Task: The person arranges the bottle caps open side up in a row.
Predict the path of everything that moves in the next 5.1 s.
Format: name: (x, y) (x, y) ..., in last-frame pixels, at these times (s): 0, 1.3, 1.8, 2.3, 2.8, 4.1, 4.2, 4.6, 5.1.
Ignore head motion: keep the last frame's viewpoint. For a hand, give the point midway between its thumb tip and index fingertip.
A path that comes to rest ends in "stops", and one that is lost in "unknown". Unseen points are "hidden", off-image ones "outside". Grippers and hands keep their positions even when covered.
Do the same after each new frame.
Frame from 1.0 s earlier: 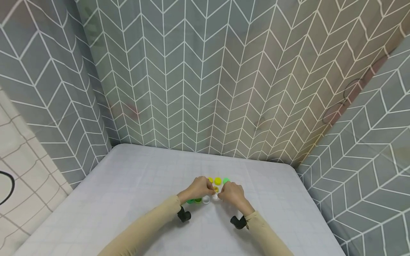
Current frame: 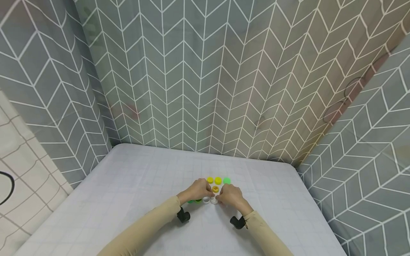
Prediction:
orange-yellow bottle cap: (215, 189) (215, 189) (215, 189) (215, 189) (216, 189) (215, 181) stops
left hand: (213, 198) (212, 178) (212, 190) (213, 192) (213, 192) (213, 184) (213, 183) (213, 181) (216, 180)
right hand: (218, 203) (219, 180) (216, 190) (216, 192) (216, 192) (215, 183) (215, 183) (217, 179) (220, 181)

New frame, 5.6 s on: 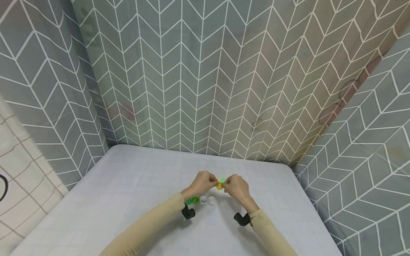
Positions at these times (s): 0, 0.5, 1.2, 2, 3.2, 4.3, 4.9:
orange-yellow bottle cap: (219, 186) (220, 198) (220, 202) stops
left hand: (218, 186) (221, 197) (221, 201) (219, 196) (203, 180) (205, 184) (206, 180)
right hand: (222, 189) (224, 201) (224, 205) (223, 202) (211, 180) (207, 184) (208, 180)

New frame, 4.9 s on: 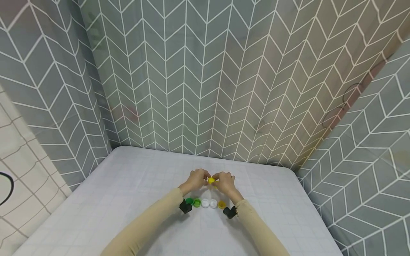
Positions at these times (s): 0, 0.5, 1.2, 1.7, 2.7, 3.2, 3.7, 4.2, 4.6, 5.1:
yellow bottle cap: (211, 181) (210, 177) (212, 181) (225, 188) (229, 204) stops
left hand: (208, 183) (207, 178) (209, 181) (222, 188) (230, 202) (227, 197) (213, 187) stops
right hand: (210, 182) (211, 177) (213, 180) (228, 189) (235, 205) (232, 201) (216, 186) stops

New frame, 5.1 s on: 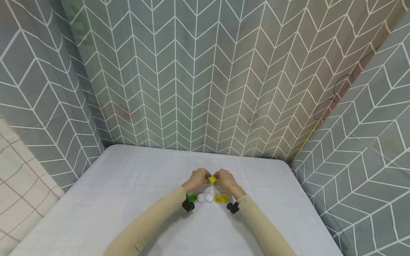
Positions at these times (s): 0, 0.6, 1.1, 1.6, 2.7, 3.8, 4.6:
bright yellow bottle cap: (213, 180) (212, 177) (212, 178) (214, 177) (233, 193) (232, 198) (232, 198)
left hand: (210, 182) (210, 179) (209, 179) (210, 178) (230, 192) (224, 182) (219, 181)
right hand: (212, 182) (212, 180) (214, 179) (215, 179) (237, 196) (233, 187) (222, 182)

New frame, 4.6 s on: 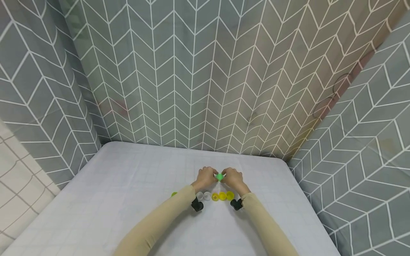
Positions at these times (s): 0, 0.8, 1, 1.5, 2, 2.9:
light green bottle cap: (220, 177) (220, 176) (220, 173) (221, 175) (225, 179) (238, 195)
left hand: (217, 179) (218, 178) (218, 176) (218, 176) (222, 178) (236, 193)
right hand: (220, 180) (220, 178) (220, 176) (221, 177) (228, 181) (244, 197)

